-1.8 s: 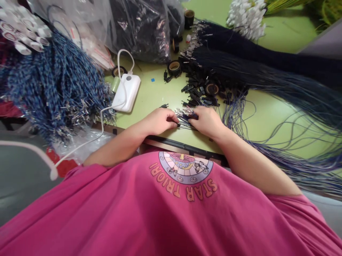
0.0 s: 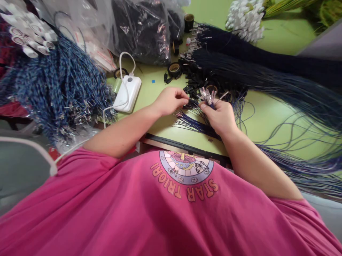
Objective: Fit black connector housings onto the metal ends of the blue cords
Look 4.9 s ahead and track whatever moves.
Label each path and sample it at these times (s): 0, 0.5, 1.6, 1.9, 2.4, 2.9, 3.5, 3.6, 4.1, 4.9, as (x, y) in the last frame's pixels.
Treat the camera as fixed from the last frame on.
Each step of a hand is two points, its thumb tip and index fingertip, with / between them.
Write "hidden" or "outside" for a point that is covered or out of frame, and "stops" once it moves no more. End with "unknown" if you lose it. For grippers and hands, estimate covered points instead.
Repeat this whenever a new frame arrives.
bunch of blue cords with metal ends: (209, 101) (200, 108) (201, 108) (201, 108) (198, 111) (193, 112) (203, 104) (203, 103) (205, 103) (193, 113)
black connector housing: hidden (167, 97) (185, 108) (186, 107) (187, 112) (188, 109) (189, 107) (189, 106) (192, 109) hidden
left hand: (188, 104)/(189, 101) (169, 106)/(171, 100) (182, 108)/(184, 106) (183, 108)/(185, 106) (186, 114)/(187, 112) (178, 123)/(179, 121) (185, 109)/(186, 106) (185, 109)/(186, 106) (189, 110)/(190, 108) (204, 86)/(214, 76)
right hand: (202, 105)/(202, 109) (193, 115)/(194, 117) (196, 116)/(195, 117) (196, 116)/(195, 118) (192, 116)/(192, 120) (191, 118)/(191, 120) (198, 112)/(201, 116) (198, 112)/(201, 116) (199, 108)/(200, 113) (192, 117)/(194, 123)

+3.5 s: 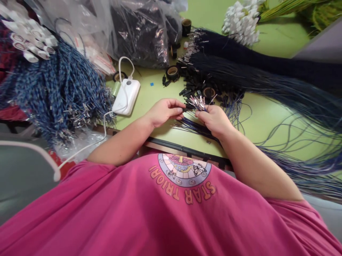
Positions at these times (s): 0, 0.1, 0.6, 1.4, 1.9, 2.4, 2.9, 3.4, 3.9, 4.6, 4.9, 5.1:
bunch of blue cords with metal ends: (200, 106) (200, 106) (202, 105) (191, 115) (193, 111) (199, 109) (206, 109) (204, 111) (202, 110) (190, 118) (198, 109) (207, 106)
handful of black connector housings: hidden hidden hidden (200, 78) (172, 95) (157, 95) stops
black connector housing: hidden hidden hidden hidden hidden (175, 108) (182, 112) (180, 116) (185, 113) stops
left hand: (183, 111)/(184, 108) (183, 111)/(184, 108) (187, 112)/(188, 110) (201, 88)/(211, 78) (177, 95)/(181, 94) (174, 104)/(179, 101) (187, 109)/(188, 110) (186, 109)/(180, 111) (185, 116)/(186, 111) (179, 133)/(180, 131) (180, 127)/(182, 123) (185, 118)/(186, 114)
right hand: (196, 114)/(199, 117) (195, 114)/(199, 117) (196, 110)/(197, 115) (190, 119)/(192, 124) (191, 117)/(196, 122) (198, 118)/(201, 119) (196, 117)/(196, 118) (196, 117)/(198, 120) (195, 116)/(197, 120) (189, 121)/(192, 125) (193, 118)/(193, 118) (197, 113)/(198, 114)

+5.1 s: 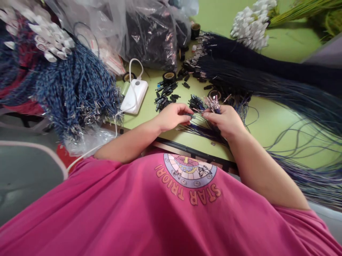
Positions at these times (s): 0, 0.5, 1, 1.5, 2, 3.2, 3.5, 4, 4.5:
bunch of blue cords with metal ends: (214, 107) (221, 105) (213, 109) (216, 105) (214, 109) (215, 108) (204, 111) (194, 116) (215, 107)
black connector housing: (191, 114) (195, 113) (197, 115) (198, 99) hidden hidden hidden hidden hidden
left hand: (191, 119)/(193, 115) (193, 114)/(195, 111) (196, 117)/(197, 114) (194, 101)/(198, 96) (176, 99)/(179, 98) (189, 115)/(186, 105) (192, 118)/(187, 111) (180, 128)/(179, 124) (191, 115)/(187, 108)
right hand: (203, 114)/(204, 115) (211, 115)/(213, 116) (204, 117)/(205, 119) (208, 111)/(209, 114) (204, 115)/(204, 115) (204, 114)/(204, 116) (198, 118)/(199, 121) (197, 120)/(196, 121) (204, 114)/(203, 113)

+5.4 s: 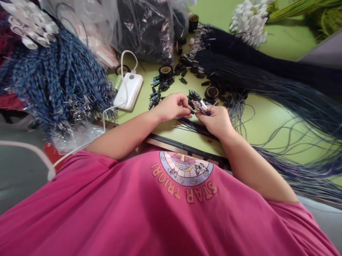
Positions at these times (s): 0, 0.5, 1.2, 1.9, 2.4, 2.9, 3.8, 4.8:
bunch of blue cords with metal ends: (203, 109) (196, 109) (203, 110) (203, 110) (194, 111) (205, 107) (208, 109) (208, 109)
black connector housing: hidden hidden (183, 108) (182, 114) (181, 114) (180, 115) (186, 111) (194, 112)
left hand: (189, 112)/(186, 106) (181, 101)/(183, 96) (181, 110)/(178, 107) (184, 118)/(179, 109) (176, 127)/(176, 124) (179, 118)/(177, 112) (185, 114)/(179, 107) (191, 116)/(185, 107)
right hand: (198, 113)/(198, 117) (194, 117)/(196, 122) (194, 116)/(197, 119) (195, 116)/(199, 120) (191, 117)/(192, 120) (196, 116)/(196, 116) (200, 115)/(200, 116) (197, 115)/(197, 116)

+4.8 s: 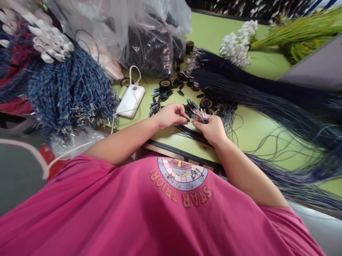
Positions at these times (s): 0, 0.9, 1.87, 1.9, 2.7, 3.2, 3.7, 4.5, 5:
bunch of blue cords with metal ends: (202, 117) (189, 125) (197, 117) (197, 117) (201, 115) (198, 115) (199, 115) (197, 118) (203, 115)
black connector housing: hidden hidden (179, 112) (179, 112) (183, 116) (185, 117) (184, 118) (185, 123) (185, 117)
left hand: (187, 123)/(182, 115) (180, 105)/(183, 101) (178, 114)/(178, 109) (179, 114)/(178, 109) (180, 117)/(180, 112) (184, 121)/(183, 116) (183, 122)/(183, 117) (187, 125)/(185, 121) (183, 118)/(182, 115)
right hand: (193, 122)/(193, 123) (187, 128)/(188, 131) (191, 124)/(191, 123) (191, 124)/(192, 122) (195, 119)/(197, 123) (193, 121)/(197, 125) (192, 120)/(194, 123) (190, 123)/(195, 127) (196, 118)/(196, 122)

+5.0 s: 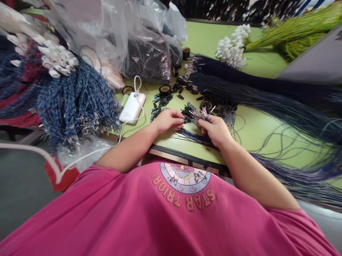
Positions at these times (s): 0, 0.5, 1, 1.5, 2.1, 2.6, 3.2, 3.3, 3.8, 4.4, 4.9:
bunch of blue cords with metal ends: (204, 117) (204, 119) (204, 121) (197, 124) (195, 129) (198, 122) (202, 121) (202, 121) (200, 123) (191, 126) (202, 118)
black connector housing: (186, 120) (187, 120) (188, 122) (189, 124) (193, 115) hidden hidden hidden hidden hidden hidden
black connector housing: hidden hidden hidden hidden hidden (169, 107) (183, 122) (183, 122) (184, 124) (185, 123) (187, 122)
left hand: (185, 121)/(183, 118) (186, 122)/(185, 119) (187, 123)/(185, 120) (189, 127)/(188, 123) (191, 115)/(193, 113) (166, 110)/(170, 108) (180, 124)/(181, 119) (181, 124)/(180, 119) (182, 126)/(182, 122) (178, 141)/(179, 139) (184, 124)/(185, 120)
right hand: (197, 120)/(198, 124) (197, 125)/(199, 128) (197, 124)/(196, 125) (193, 126)/(193, 129) (193, 130)/(192, 134) (193, 129)/(195, 129) (195, 127)/(196, 128) (195, 127)/(195, 128) (194, 128)/(194, 130) (190, 130)/(189, 131) (194, 125)/(194, 125)

